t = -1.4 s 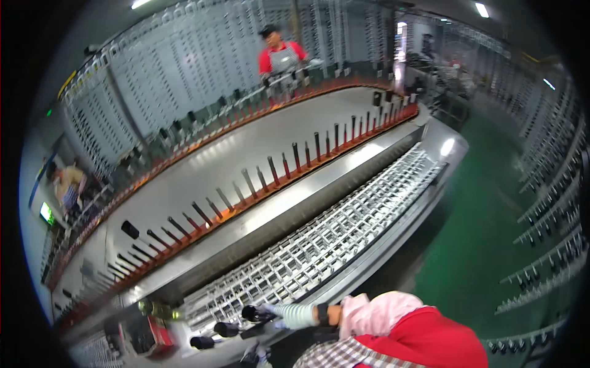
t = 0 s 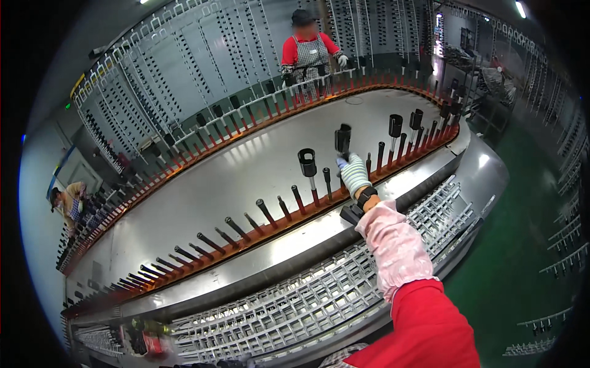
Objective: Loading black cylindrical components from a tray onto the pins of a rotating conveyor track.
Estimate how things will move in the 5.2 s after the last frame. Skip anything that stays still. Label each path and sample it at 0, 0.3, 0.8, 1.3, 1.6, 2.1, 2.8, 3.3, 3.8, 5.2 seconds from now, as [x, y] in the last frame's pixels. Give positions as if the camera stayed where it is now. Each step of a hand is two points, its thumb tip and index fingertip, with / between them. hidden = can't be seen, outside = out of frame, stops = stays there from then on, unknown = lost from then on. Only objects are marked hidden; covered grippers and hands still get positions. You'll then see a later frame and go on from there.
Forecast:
black cylindrical cup: hidden hidden [228, 362] [230, 349] [232, 342] [233, 338] [224, 359] [222, 363] [220, 362] hidden
black cylindrical cup: [343, 140] [403, 152] [331, 259] outside outside [284, 342] [283, 346] [282, 354] [285, 348] [293, 357]
black cylindrical cup: [395, 125] [395, 125] [336, 199] [240, 365] [252, 352] [257, 336] [249, 356] [250, 360] [249, 359] [258, 367]
black cylindrical cup: hidden hidden hidden [238, 310] [238, 310] [238, 310] [271, 169] [387, 149] outside [368, 318]
black cylindrical cup: hidden hidden hidden hidden hidden hidden [396, 123] [377, 134] [352, 292] [315, 339]
long metal peg rack: hidden hidden [257, 364] [274, 354] [278, 347] [279, 338] hidden hidden [286, 353] hidden
left hand: [254, 361]/[251, 357] [254, 362]/[251, 358] [248, 360]/[246, 355] [248, 353]/[247, 352] [248, 347]/[246, 345] [250, 344]/[248, 342] [249, 360]/[246, 362] [248, 362]/[246, 365] [240, 358]/[241, 356] [325, 351]/[312, 341]
right hand: [347, 157]/[349, 157] [386, 151]/[388, 152] [313, 227]/[312, 222] [263, 359]/[259, 352] [267, 355]/[266, 347] [295, 330]/[293, 325] [282, 186]/[285, 179] [380, 148]/[379, 148] [360, 288]/[343, 284] [366, 165]/[372, 150]

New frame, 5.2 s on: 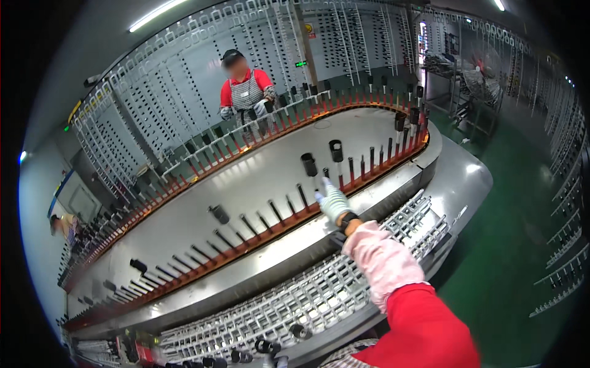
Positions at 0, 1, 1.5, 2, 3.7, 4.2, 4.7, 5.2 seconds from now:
black cylindrical cup: [240, 356] outside [240, 362] [241, 353] hidden [244, 362] [245, 364] outside
black cylindrical cup: [300, 331] [301, 350] [306, 345] [307, 340] [309, 336] [323, 337] [334, 340] [367, 338]
black cylindrical cup: [267, 347] [264, 362] [267, 354] [267, 344] [278, 346] [275, 354] [276, 354] [308, 362]
black cylindrical cup: [309, 165] [402, 161] [353, 341] [365, 292] [343, 329] [350, 318] [352, 306] [368, 312]
black cylindrical cup: [399, 121] [382, 142] [337, 328] [333, 315] [330, 331] [329, 332] [331, 328] [357, 330]
black cylindrical cup: hidden hidden hidden hidden [418, 139] [437, 256] [422, 283] [435, 268]
black cylindrical cup: hidden hidden hidden hidden [410, 132] [415, 242] [380, 285] [390, 289]
long metal peg rack: hidden [298, 361] [297, 350] [301, 340] [333, 339] [326, 342] [331, 335] [353, 334]
left hand: [283, 360]/[272, 350] [282, 357]/[279, 353] [285, 348]/[284, 344] [287, 341]/[285, 338] [326, 349]/[322, 343] [336, 328]/[334, 324] [338, 322]/[337, 318] [370, 335]/[363, 332]
right hand: [319, 193]/[325, 178] [374, 166]/[370, 166] [345, 318]/[341, 323] [360, 303]/[361, 299] [398, 141]/[396, 140] [422, 236]/[406, 241] [411, 281]/[405, 273] [427, 271]/[421, 267]

